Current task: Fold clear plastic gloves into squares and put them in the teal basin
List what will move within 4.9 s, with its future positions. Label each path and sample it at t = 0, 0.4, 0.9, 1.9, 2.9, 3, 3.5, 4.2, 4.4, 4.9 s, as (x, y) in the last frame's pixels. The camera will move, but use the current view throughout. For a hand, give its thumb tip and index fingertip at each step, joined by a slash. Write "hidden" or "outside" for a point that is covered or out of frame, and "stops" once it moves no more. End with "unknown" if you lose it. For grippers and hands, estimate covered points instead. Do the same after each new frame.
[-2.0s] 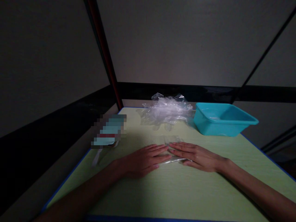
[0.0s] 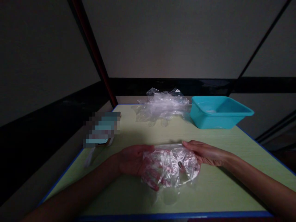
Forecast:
clear plastic glove: (170, 168) (166, 163) (164, 154) (163, 148) (162, 149) (162, 149) (163, 154) (164, 154) (163, 155) (167, 154)
left hand: (156, 150)/(171, 155) (153, 143)/(165, 146) (152, 141)/(165, 140) (151, 130)/(153, 127) (156, 148)/(157, 134) (156, 148)/(157, 135) (157, 155)/(158, 139) (160, 152)/(165, 138) (160, 155)/(165, 139) (163, 161)/(172, 144)
right hand: (182, 144)/(182, 157) (179, 139)/(185, 155) (182, 136)/(186, 147) (174, 129)/(174, 131) (168, 149)/(164, 132) (168, 149)/(164, 132) (170, 155)/(166, 137) (170, 153)/(163, 136) (168, 157)/(163, 138) (176, 140)/(169, 129)

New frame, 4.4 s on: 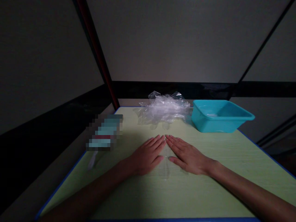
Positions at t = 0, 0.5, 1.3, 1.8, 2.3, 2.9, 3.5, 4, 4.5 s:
left hand: (162, 158)/(167, 142) (165, 164)/(175, 148) (185, 207)/(193, 172) (184, 206)/(194, 176) (163, 153)/(167, 139) (157, 152)/(161, 140) (151, 143)/(155, 137) (151, 143)/(155, 144) (151, 143)/(154, 145)
right hand: (171, 161)/(165, 141) (179, 144)/(171, 132) (180, 143)/(170, 137) (180, 144)/(170, 137) (176, 150)/(169, 136) (180, 156)/(172, 139) (184, 139)/(177, 136) (180, 137)/(179, 138) (181, 138)/(180, 138)

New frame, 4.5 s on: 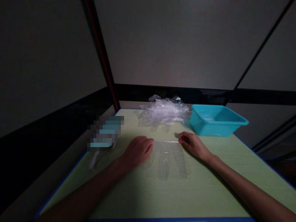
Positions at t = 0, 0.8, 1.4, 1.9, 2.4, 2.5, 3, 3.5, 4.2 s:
right hand: (180, 141)/(179, 141) (182, 144)/(180, 145) (184, 147)/(182, 148) (186, 155)/(186, 155) (186, 148)/(187, 151) (184, 149)/(186, 152) (186, 153)/(187, 155) (187, 156)/(188, 158) (189, 161)/(188, 163)

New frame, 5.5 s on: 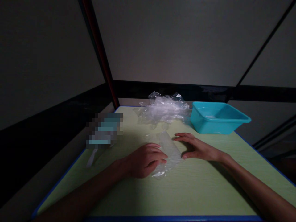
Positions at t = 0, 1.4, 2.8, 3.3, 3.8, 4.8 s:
left hand: (160, 162)/(168, 165) (178, 190)/(187, 169) (159, 159)/(156, 141) (167, 168)/(171, 148) (163, 169)/(165, 149) (164, 163)/(164, 142)
right hand: (183, 159)/(175, 140) (174, 148)/(166, 138) (168, 155)/(166, 139) (166, 157)/(165, 140) unknown

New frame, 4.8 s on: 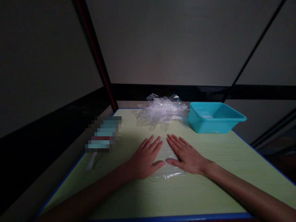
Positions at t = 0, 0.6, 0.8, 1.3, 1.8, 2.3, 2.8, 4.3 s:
left hand: (164, 164)/(164, 144) (164, 165)/(163, 143) (163, 161)/(163, 140) (159, 161)/(159, 142) (153, 144)/(156, 135) (152, 139)/(157, 141) (152, 140)/(157, 143) (158, 151)/(165, 150)
right hand: (168, 163)/(166, 140) (182, 174)/(172, 141) (175, 161)/(170, 138) (173, 166)/(169, 141) (187, 164)/(180, 159) (189, 175)/(189, 179) (191, 177)/(193, 183) (189, 173)/(180, 170)

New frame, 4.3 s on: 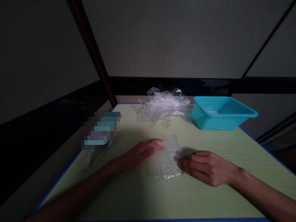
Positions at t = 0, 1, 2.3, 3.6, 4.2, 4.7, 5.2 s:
left hand: (158, 149)/(165, 148) (157, 142)/(166, 145) (162, 181)/(176, 157) (163, 193)/(178, 160) (163, 182)/(182, 165) (168, 183)/(180, 169) unknown
right hand: (192, 173)/(181, 169) (189, 168)/(176, 162) (190, 171)/(178, 166) (188, 164)/(181, 161) (187, 163)/(184, 161) (189, 164)/(187, 165) (185, 154)/(186, 158)

